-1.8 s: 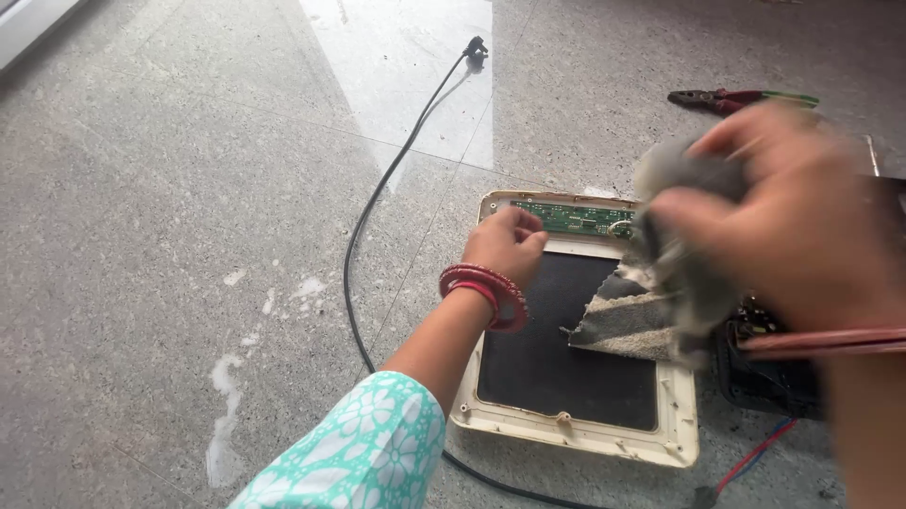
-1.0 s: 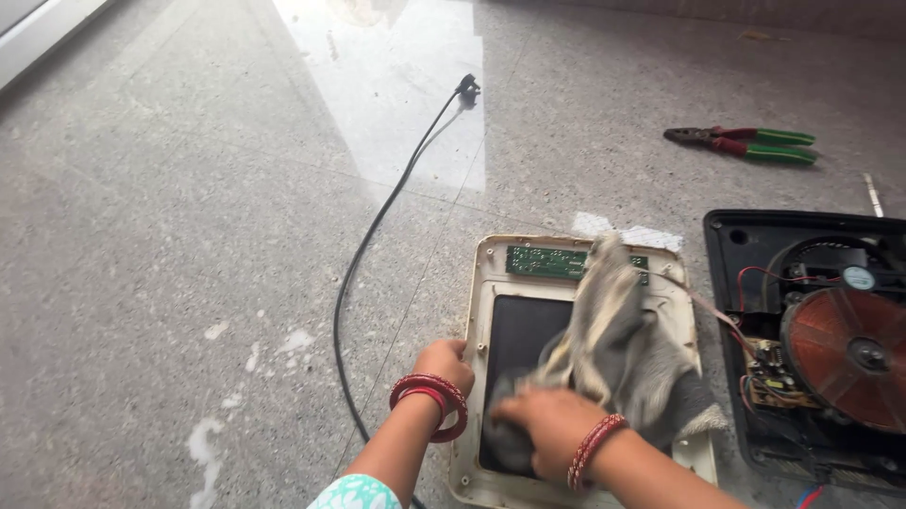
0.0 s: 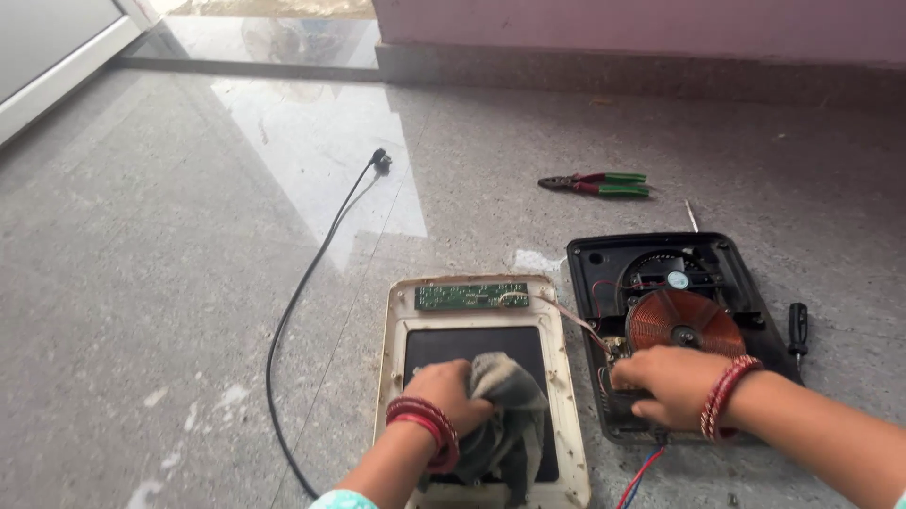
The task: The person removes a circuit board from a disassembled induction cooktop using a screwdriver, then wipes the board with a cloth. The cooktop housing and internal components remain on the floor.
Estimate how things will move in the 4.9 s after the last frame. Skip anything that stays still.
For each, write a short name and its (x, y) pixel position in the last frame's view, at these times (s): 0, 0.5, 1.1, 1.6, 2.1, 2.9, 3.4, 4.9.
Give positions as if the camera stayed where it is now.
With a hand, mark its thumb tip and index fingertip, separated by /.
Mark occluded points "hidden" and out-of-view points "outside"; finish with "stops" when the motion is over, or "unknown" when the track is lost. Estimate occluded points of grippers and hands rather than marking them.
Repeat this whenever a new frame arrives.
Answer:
grey striped cloth: (498, 421) (504, 411) (507, 412) (499, 410) (495, 412) (476, 377) stops
left hand: (492, 411)/(470, 387) (497, 413)/(469, 359) (495, 420)/(462, 360) (474, 435)/(459, 373) (456, 429)/(453, 376) (431, 310)/(413, 256) (514, 324)/(500, 266) (636, 352)/(634, 311)
right hand: (637, 412)/(616, 387) (620, 392)/(602, 370) (611, 381)/(593, 357) (610, 394)/(595, 368) (612, 391)/(596, 368) (500, 270)/(513, 278) (557, 291)/(560, 287) (809, 361)/(805, 349)

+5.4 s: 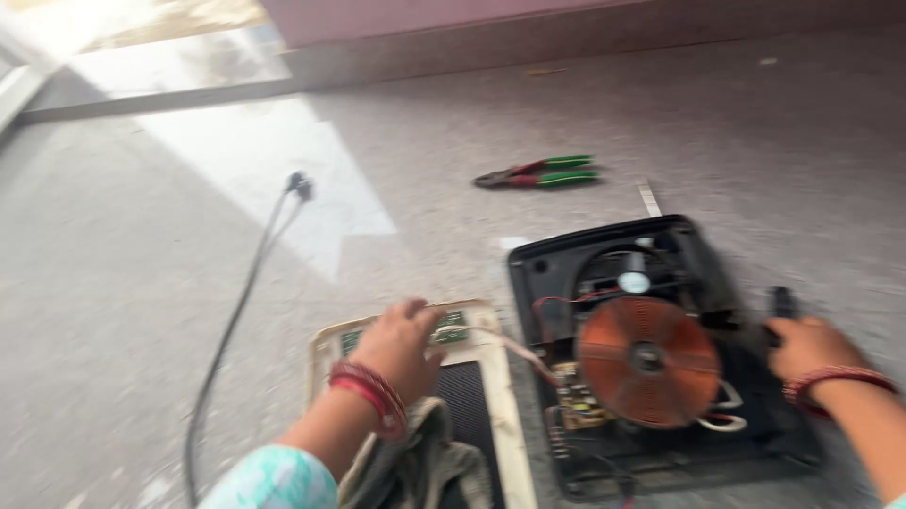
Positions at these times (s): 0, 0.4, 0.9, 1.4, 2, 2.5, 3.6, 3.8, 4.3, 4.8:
black-handled screwdriver: (783, 311) (662, 301) (394, 278) (234, 308) (282, 326) (279, 322) (275, 319) (277, 315) (268, 315) (264, 315)
left hand: (441, 356)/(439, 310) (371, 355)/(372, 318) (294, 384)/(309, 358) (302, 357)/(319, 331) (299, 379)/(332, 334) (304, 390)/(342, 336) (308, 393)/(339, 342) stops

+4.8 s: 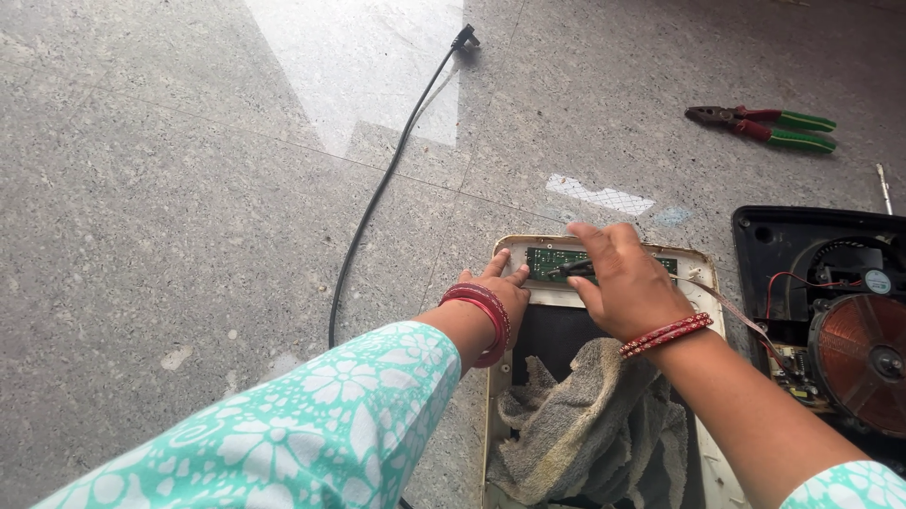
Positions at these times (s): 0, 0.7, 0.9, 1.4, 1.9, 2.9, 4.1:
black-handled screwdriver: (576, 270) (581, 268) (577, 271) (594, 257) (637, 255) (663, 259) (647, 255)
left hand: (496, 347)/(523, 299) (494, 350)/(521, 304) (495, 347)/(521, 304) (509, 316)/(523, 296) (536, 275)/(540, 274) (521, 280)/(525, 270) (542, 268)/(544, 274)
right hand: (577, 274)/(580, 238) (576, 271)/(589, 239) (579, 266)/(596, 261) (625, 266)/(610, 265) (669, 266)/(654, 259) (670, 267)/(670, 251) (642, 251)/(654, 244)

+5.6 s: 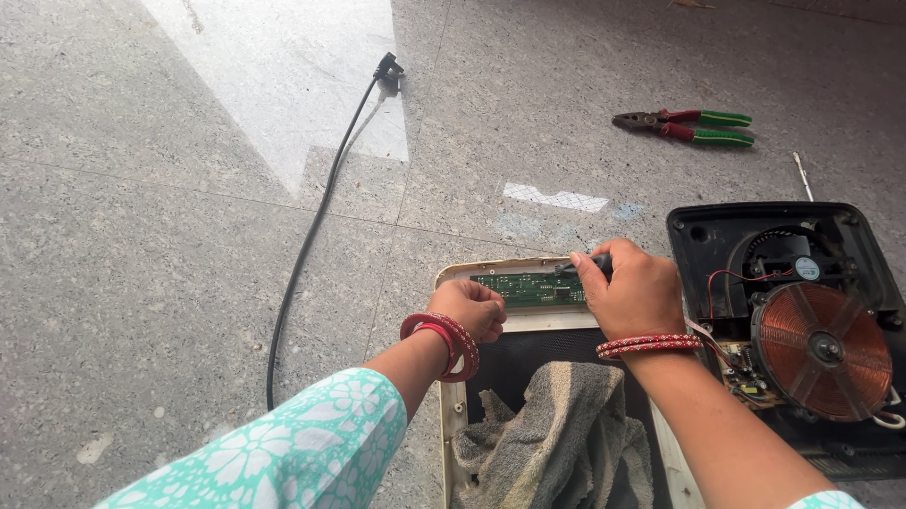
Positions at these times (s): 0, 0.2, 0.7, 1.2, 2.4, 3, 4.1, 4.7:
black-handled screwdriver: (586, 266) (586, 264) (585, 265) (580, 263) (581, 267) (498, 276) (467, 300) (455, 297)
left hand: (499, 304)/(502, 308) (498, 306)/(501, 309) (497, 306)/(500, 310) (488, 309)/(491, 314) (489, 312)/(494, 309) (498, 258)/(498, 275) (452, 264)/(483, 285) (441, 260)/(462, 281)
right hand: (573, 258)/(595, 261) (575, 255)/(596, 259) (569, 253)/(597, 265) (564, 259)/(593, 259) (612, 271)/(595, 265) (522, 299)/(525, 291) (552, 277)/(559, 278) (479, 296)/(483, 292)

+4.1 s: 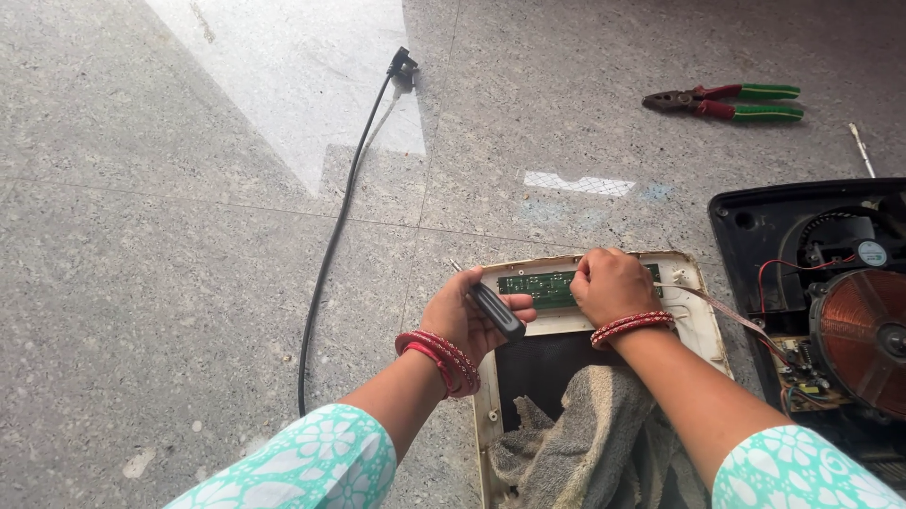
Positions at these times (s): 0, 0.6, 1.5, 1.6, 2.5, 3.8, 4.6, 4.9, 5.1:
black-handled screwdriver: (490, 304) (477, 301) (520, 258) (544, 248) (542, 269) (556, 292) (545, 288) stops
left hand: (472, 268)/(506, 287) (461, 263)/(484, 284) (421, 247)/(449, 283) (414, 247)/(442, 283) (404, 247)/(430, 281) (470, 306)/(483, 291) (486, 314)/(486, 286) stops
right hand: (578, 274)/(585, 274) (502, 302)/(506, 297) (544, 271)/(537, 264) (569, 262)/(562, 256) (572, 281)/(564, 275) (547, 293)/(562, 278) (532, 288)/(549, 274) stops

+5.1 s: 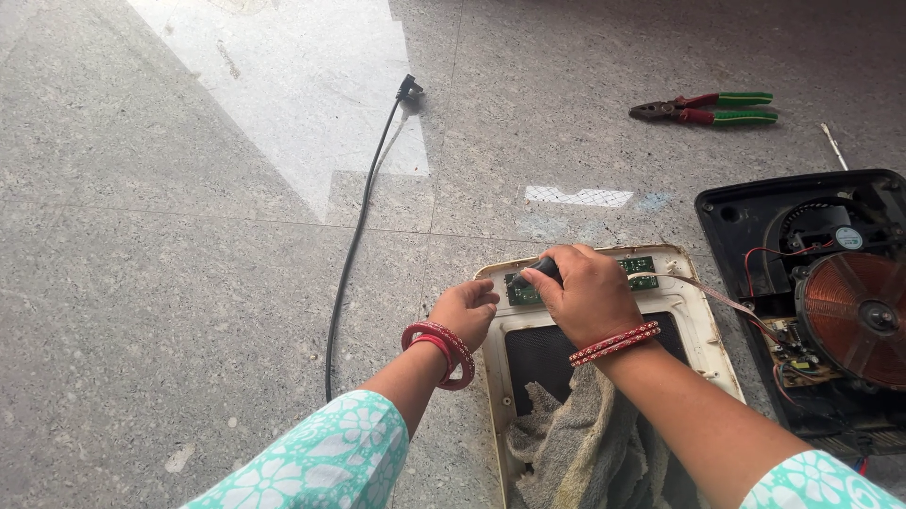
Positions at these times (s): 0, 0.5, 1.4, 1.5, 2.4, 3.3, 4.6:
black-handled screwdriver: (538, 270) (531, 267) (526, 272) (522, 271) (543, 252) (592, 233) (583, 238)
right hand: (525, 273)/(546, 265) (509, 269)/(551, 272) (537, 276)/(530, 263) (542, 277)/(522, 268) (580, 265)/(558, 268) (630, 247)/(606, 245) (622, 252)/(599, 251)

